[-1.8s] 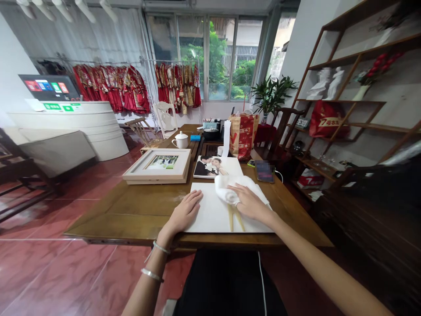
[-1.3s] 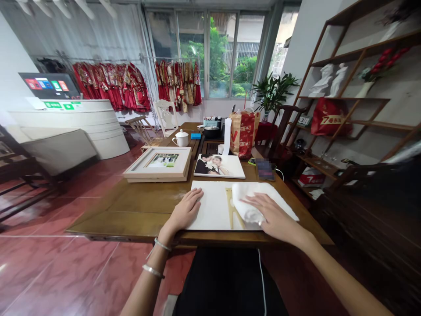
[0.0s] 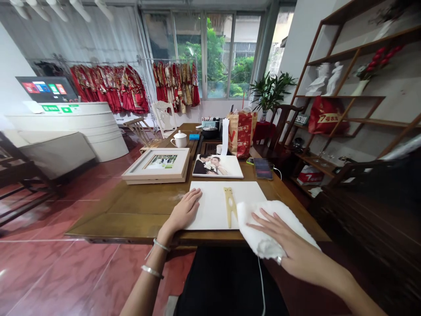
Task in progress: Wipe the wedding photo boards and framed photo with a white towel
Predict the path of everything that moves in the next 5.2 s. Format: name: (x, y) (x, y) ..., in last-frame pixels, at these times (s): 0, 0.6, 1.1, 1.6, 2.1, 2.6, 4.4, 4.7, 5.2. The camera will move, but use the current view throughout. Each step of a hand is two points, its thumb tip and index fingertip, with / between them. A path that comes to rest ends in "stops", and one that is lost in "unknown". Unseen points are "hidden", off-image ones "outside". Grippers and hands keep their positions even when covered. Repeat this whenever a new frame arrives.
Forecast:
white towel: (273, 228) (241, 186) (245, 218) (234, 183) (238, 229) (225, 189) (242, 184) (255, 193) (262, 208)
right hand: (279, 251)/(248, 224) (231, 194)/(226, 183) (241, 232)/(228, 210) (222, 186)/(221, 179) (236, 254)/(212, 225) (214, 202)/(208, 189) (237, 190)/(231, 180) (255, 210)/(238, 193) (263, 224)/(242, 209)

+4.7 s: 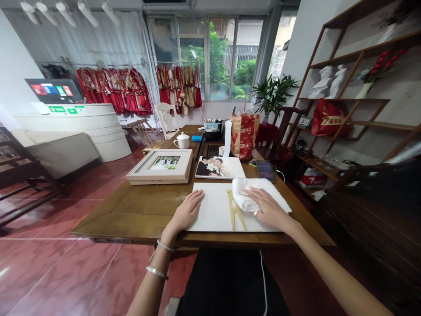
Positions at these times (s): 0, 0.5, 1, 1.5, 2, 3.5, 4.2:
white towel: (258, 195) (265, 211) (261, 196) (262, 201) (258, 195) (248, 197) (249, 222)
right hand: (259, 213)/(241, 195) (266, 227)/(245, 211) (260, 211)/(242, 194) (261, 214)/(248, 198) (256, 208)/(246, 192) (251, 217)/(229, 196) (236, 254)/(221, 221)

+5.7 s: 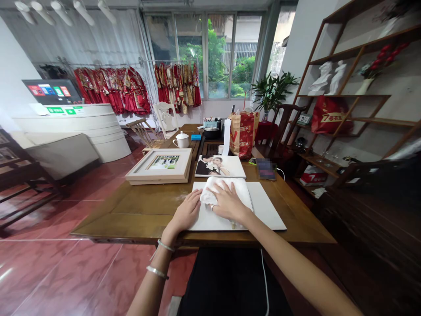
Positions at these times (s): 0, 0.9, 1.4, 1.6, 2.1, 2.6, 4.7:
white towel: (227, 194) (221, 187) (213, 184) (229, 183) (242, 224) (241, 188) hidden
right hand: (209, 205)/(206, 189) (208, 189)/(209, 183) (197, 185)/(201, 183) (217, 186)/(218, 181) (239, 250)/(217, 225) (234, 192)/(231, 185) unknown

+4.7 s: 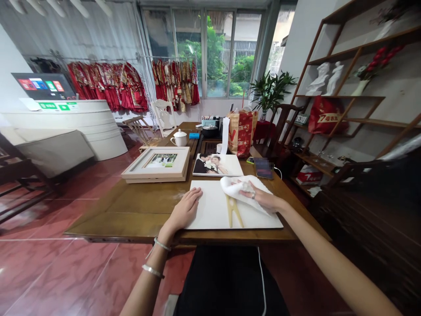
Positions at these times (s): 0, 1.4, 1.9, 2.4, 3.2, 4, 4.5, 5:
white towel: hidden (238, 229) (228, 188) (227, 227) (207, 182) (260, 206) (254, 188) (260, 210)

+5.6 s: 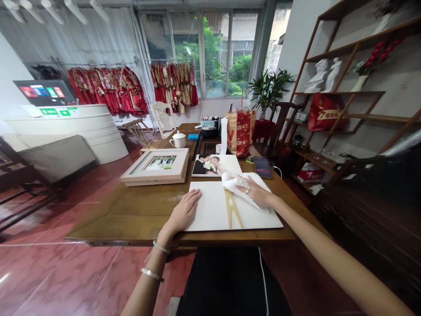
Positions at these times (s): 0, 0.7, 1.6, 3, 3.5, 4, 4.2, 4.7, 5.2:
white towel: (245, 187) (251, 206) (239, 223) (220, 212) (226, 203) (202, 184) (218, 186) (248, 192) (255, 197)
right hand: (235, 187)/(232, 179) (240, 214)/(232, 196) (230, 247)/(217, 220) (199, 235)/(197, 208) (210, 196)/(212, 194) (189, 182)/(193, 184) (210, 183)/(209, 180) (238, 203)/(233, 190) (249, 210)/(243, 193)

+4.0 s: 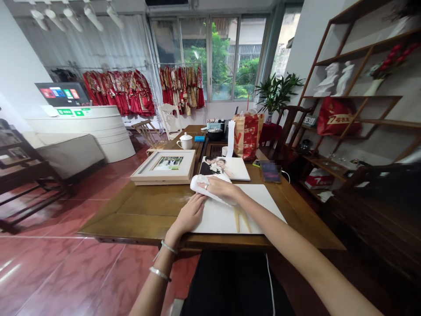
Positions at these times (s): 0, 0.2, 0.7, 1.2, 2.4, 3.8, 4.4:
white towel: (210, 186) (226, 188) (257, 196) (265, 202) (264, 190) (268, 221) (246, 188)
right hand: (197, 183)/(200, 185) (219, 186)/(217, 182) (247, 207)/(242, 193) (258, 214)/(251, 196) (259, 197)/(255, 184) (262, 238)/(244, 215) (230, 192)/(228, 182)

